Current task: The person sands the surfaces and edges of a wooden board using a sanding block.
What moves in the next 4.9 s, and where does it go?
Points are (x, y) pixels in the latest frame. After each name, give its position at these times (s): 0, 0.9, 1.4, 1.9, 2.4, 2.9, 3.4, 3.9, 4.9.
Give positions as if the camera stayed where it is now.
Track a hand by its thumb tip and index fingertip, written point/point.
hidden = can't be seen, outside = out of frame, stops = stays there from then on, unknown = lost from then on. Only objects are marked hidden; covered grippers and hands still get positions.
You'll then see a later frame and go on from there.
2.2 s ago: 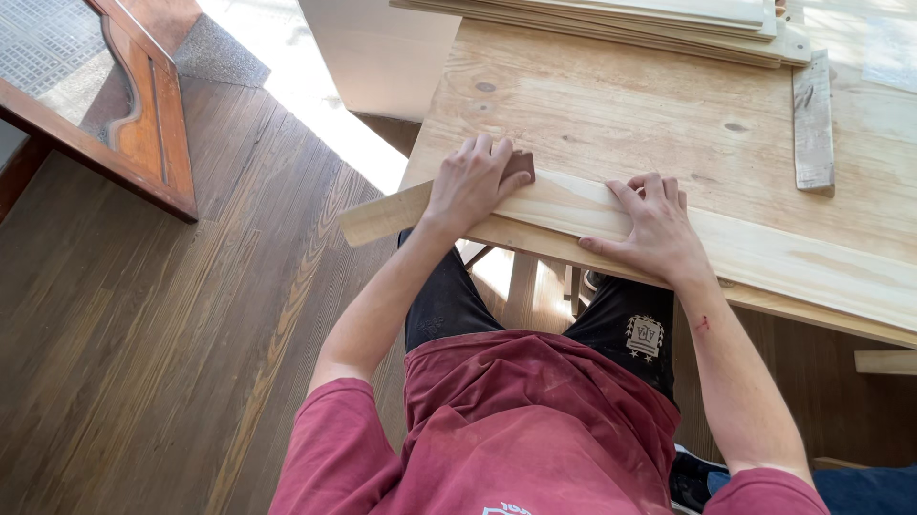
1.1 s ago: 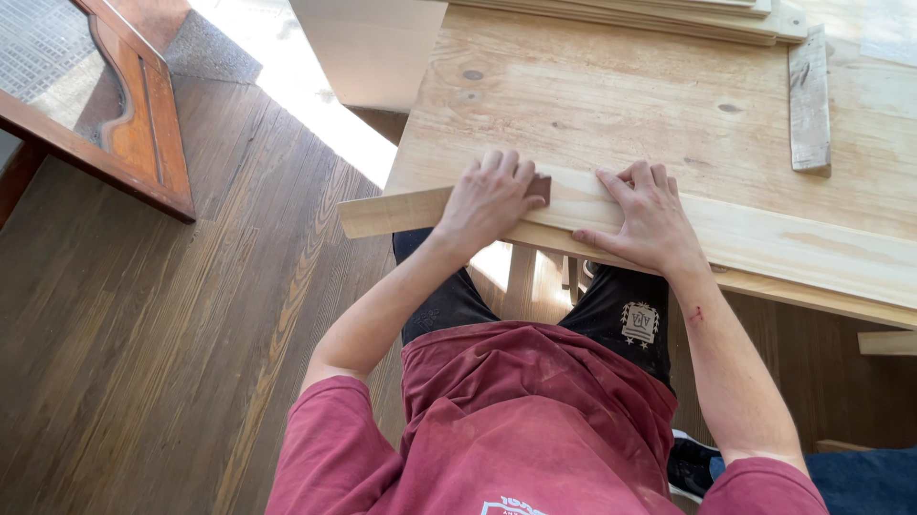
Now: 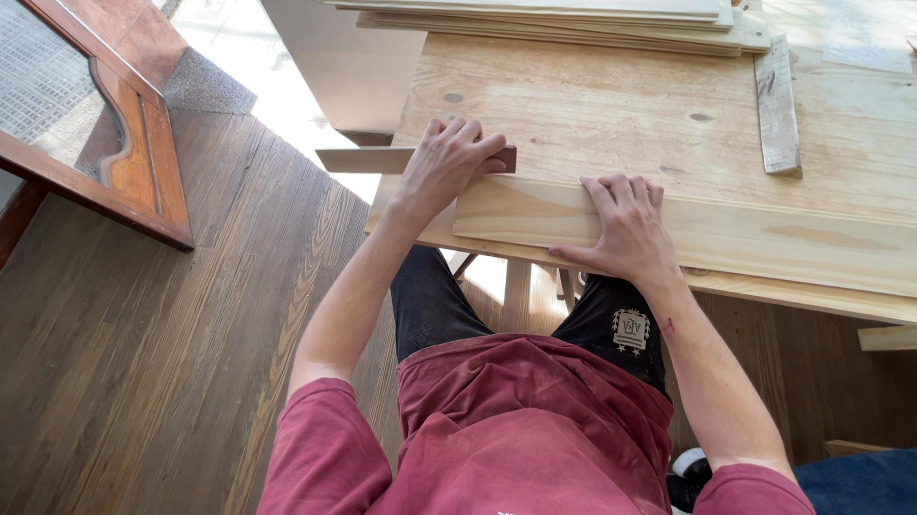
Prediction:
wooden sanding block with sandpaper: (418, 160) (466, 168) (429, 164) (417, 161) (474, 181) (438, 169) (456, 234) (468, 219) (517, 165)
left hand: (503, 165)/(492, 148) (557, 193)/(575, 171) (523, 179)/(534, 162) (504, 180)/(522, 158) (557, 198)/(588, 183) (534, 178)/(545, 148) (546, 201)/(537, 181) (559, 177)/(544, 167) (533, 156)/(531, 145)
right hand: (554, 253)/(585, 182) (560, 244)/(591, 185) (562, 237)/(598, 183) (560, 237)/(596, 184) (577, 236)/(625, 194) (572, 223)/(638, 202) (576, 225)/(638, 200) (579, 222)/(641, 201) (588, 207)/(633, 178)

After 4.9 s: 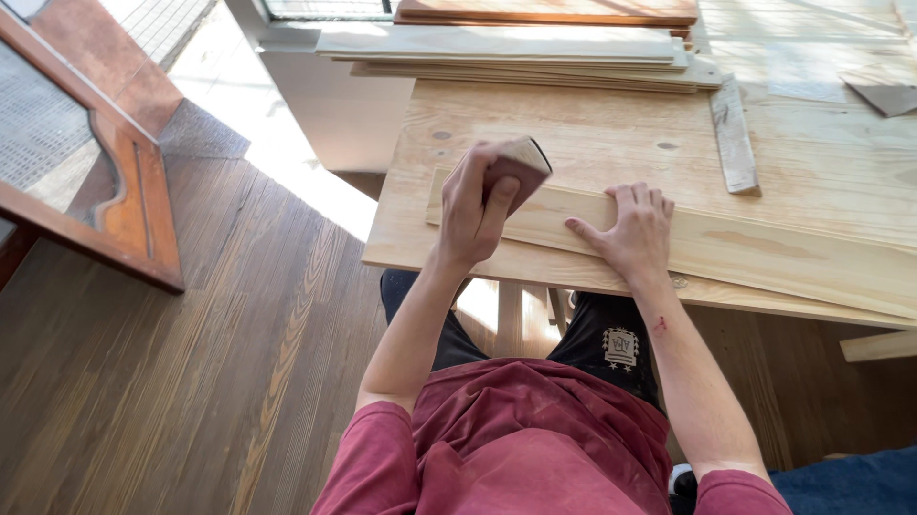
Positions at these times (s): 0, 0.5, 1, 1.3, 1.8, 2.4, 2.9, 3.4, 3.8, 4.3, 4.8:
wooden sanding block with sandpaper: (499, 183) (464, 216) (462, 214) (459, 206) (464, 174) (446, 168) (475, 219) (467, 227) (445, 215) (459, 207) (473, 218)
left hand: (512, 174)/(510, 165) (540, 212)/(530, 197) (535, 211)/(536, 189) (532, 207)/(517, 174) (537, 179)/(539, 152) (522, 176)/(512, 159) (548, 201)/(537, 181) (546, 218)/(529, 198) (521, 212)/(507, 191) (548, 197)/(524, 179) (564, 217)/(540, 195)
right hand: (569, 226)/(608, 198) (564, 226)/(603, 196) (562, 223)/(594, 197) (561, 223)/(593, 199) (565, 228)/(601, 196) (558, 231)/(601, 198) (560, 230)/(604, 198) (557, 224)/(588, 203) (565, 261)/(588, 202) stops

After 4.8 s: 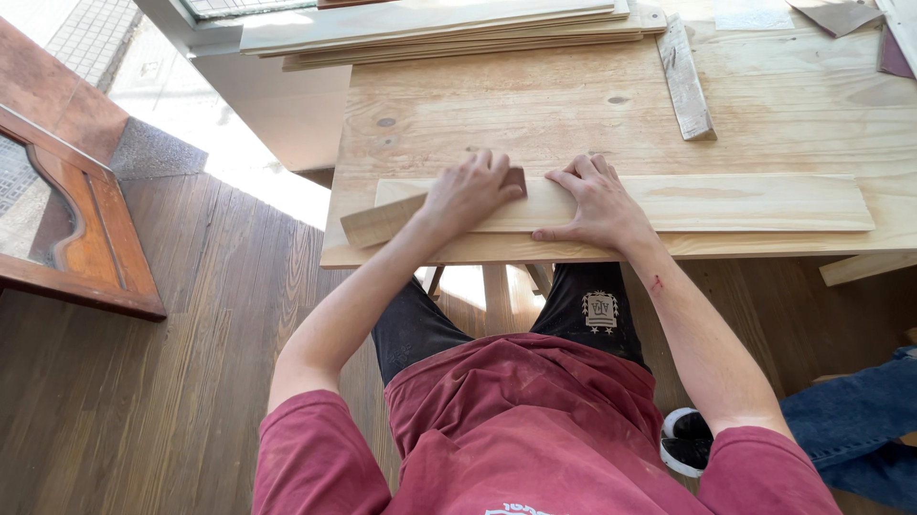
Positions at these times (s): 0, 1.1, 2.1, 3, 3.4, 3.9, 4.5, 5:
wooden sanding block with sandpaper: (434, 207) (431, 200) (410, 228) (435, 199) (438, 202) (441, 147) (445, 158) (493, 184)
left hand: (526, 193)/(500, 173) (519, 182)/(494, 164) (499, 214)/(474, 193) (519, 171)/(493, 156) (525, 179)/(500, 164) (431, 106)/(438, 97) (425, 118)/(425, 70) (476, 154)/(492, 121)
right hand: (531, 241)/(546, 178) (532, 240)/(546, 177) (533, 242)/(545, 177) (533, 241)/(546, 178) (529, 240)/(545, 177) (531, 234)/(546, 170) (536, 201)/(554, 163) (505, 201)/(474, 178)

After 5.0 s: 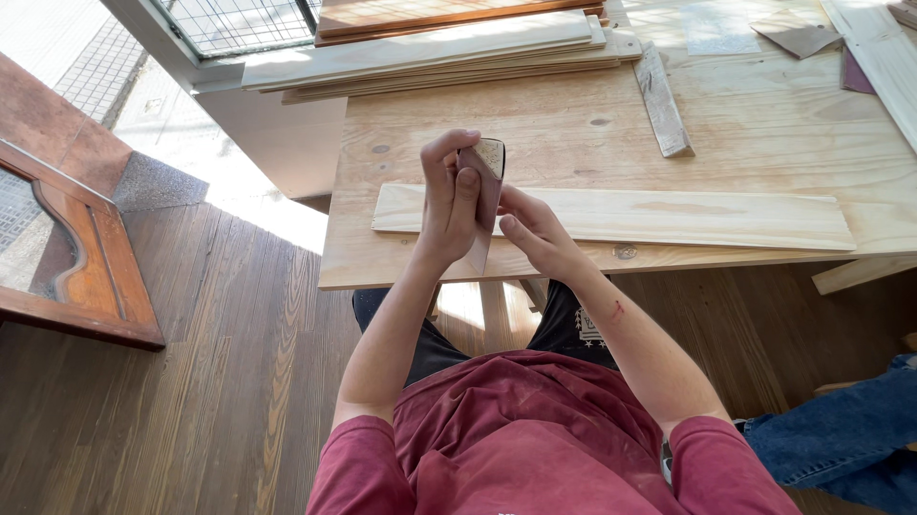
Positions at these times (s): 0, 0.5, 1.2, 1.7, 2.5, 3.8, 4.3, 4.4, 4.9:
wooden sanding block with sandpaper: (483, 200) (470, 200) (474, 194) (475, 206) (473, 214) (498, 231) (495, 228) (494, 228) (490, 212)
left hand: (465, 173)/(479, 141) (448, 164)/(455, 138) (445, 149)/(456, 109) (474, 183)/(452, 140) (481, 182)/(459, 149) (495, 192)/(489, 159) (495, 181)/(490, 152) (495, 180)/(490, 153) (499, 178)/(493, 170)
right hand: (496, 217)/(466, 196) (488, 173)/(460, 179) (483, 169)/(455, 182) (495, 182)/(471, 159) (473, 201)/(476, 217) (509, 200)/(495, 204) (504, 198)/(489, 185) (505, 199)/(490, 184) (503, 197)/(497, 199)

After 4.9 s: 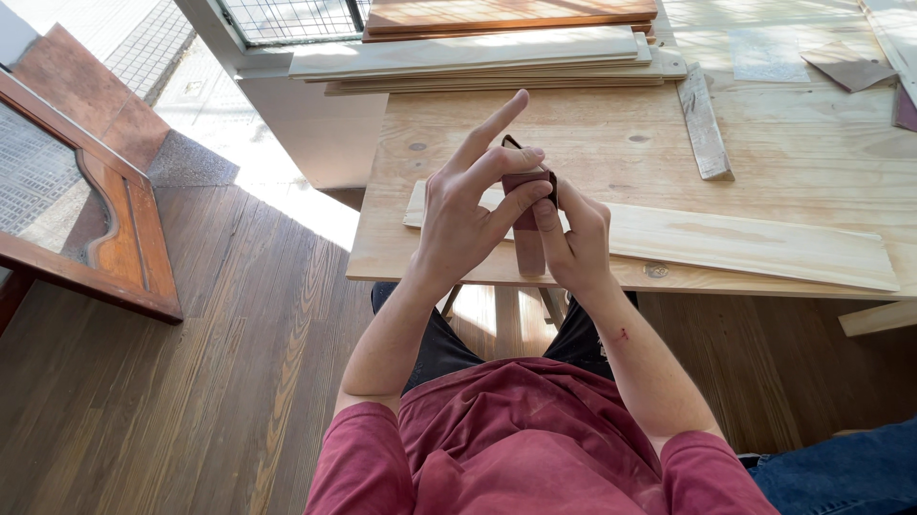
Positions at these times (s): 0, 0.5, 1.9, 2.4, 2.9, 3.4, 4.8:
long pale wooden board: (645, 233) (645, 233) (645, 233) (645, 233) (645, 233) (654, 225) (648, 213)
wooden sanding block with sandpaper: (529, 212) (530, 216) (581, 209) (593, 220) (590, 221) (614, 220) (660, 220)
left hand: (544, 178)/(539, 169) (553, 186)/(545, 159) (526, 176)/(526, 172) (509, 209)/(504, 208) (510, 207)/(505, 205) (500, 241)/(486, 184) (504, 243)/(495, 189)
right hand: (542, 199)/(534, 201) (532, 189)/(515, 206) (529, 189)/(526, 162) (526, 210)/(527, 206) (526, 213)/(529, 204) (545, 206)/(551, 200) (592, 196)/(601, 194)

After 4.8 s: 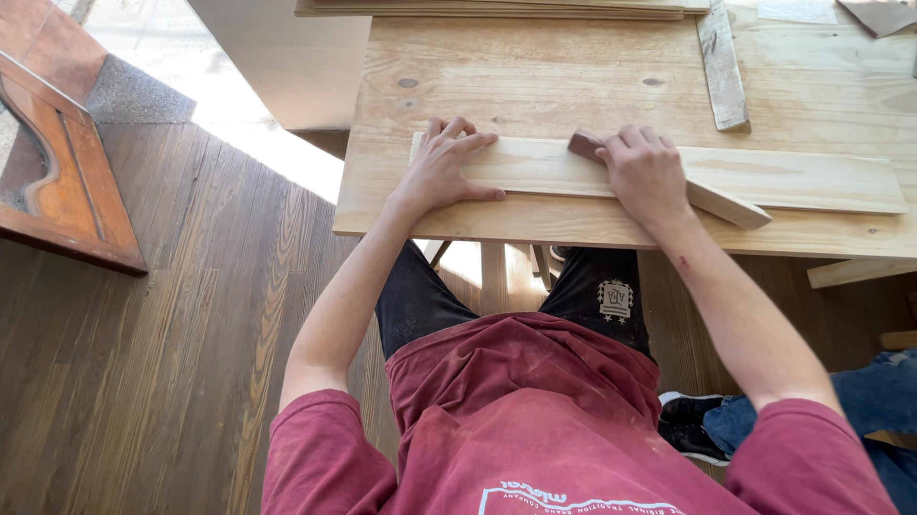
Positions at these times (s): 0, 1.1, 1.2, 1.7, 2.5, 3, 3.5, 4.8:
long pale wooden board: (653, 172) (597, 182) stops
wooden sanding block with sandpaper: (668, 180) (605, 202) (625, 198) (633, 199) (583, 170) (590, 182) (583, 173) (661, 183)
left hand: (505, 202)/(495, 142) (515, 214)/(499, 149) (516, 214)/(500, 150) (500, 216)/(479, 145) stops
right hand: (597, 151)/(608, 149) (531, 191)/(540, 190) (557, 185)/(565, 184) (561, 179)/(569, 176) (514, 145)/(525, 144) (521, 168)/(529, 166) (513, 151)/(523, 150) (589, 167)/(594, 160)

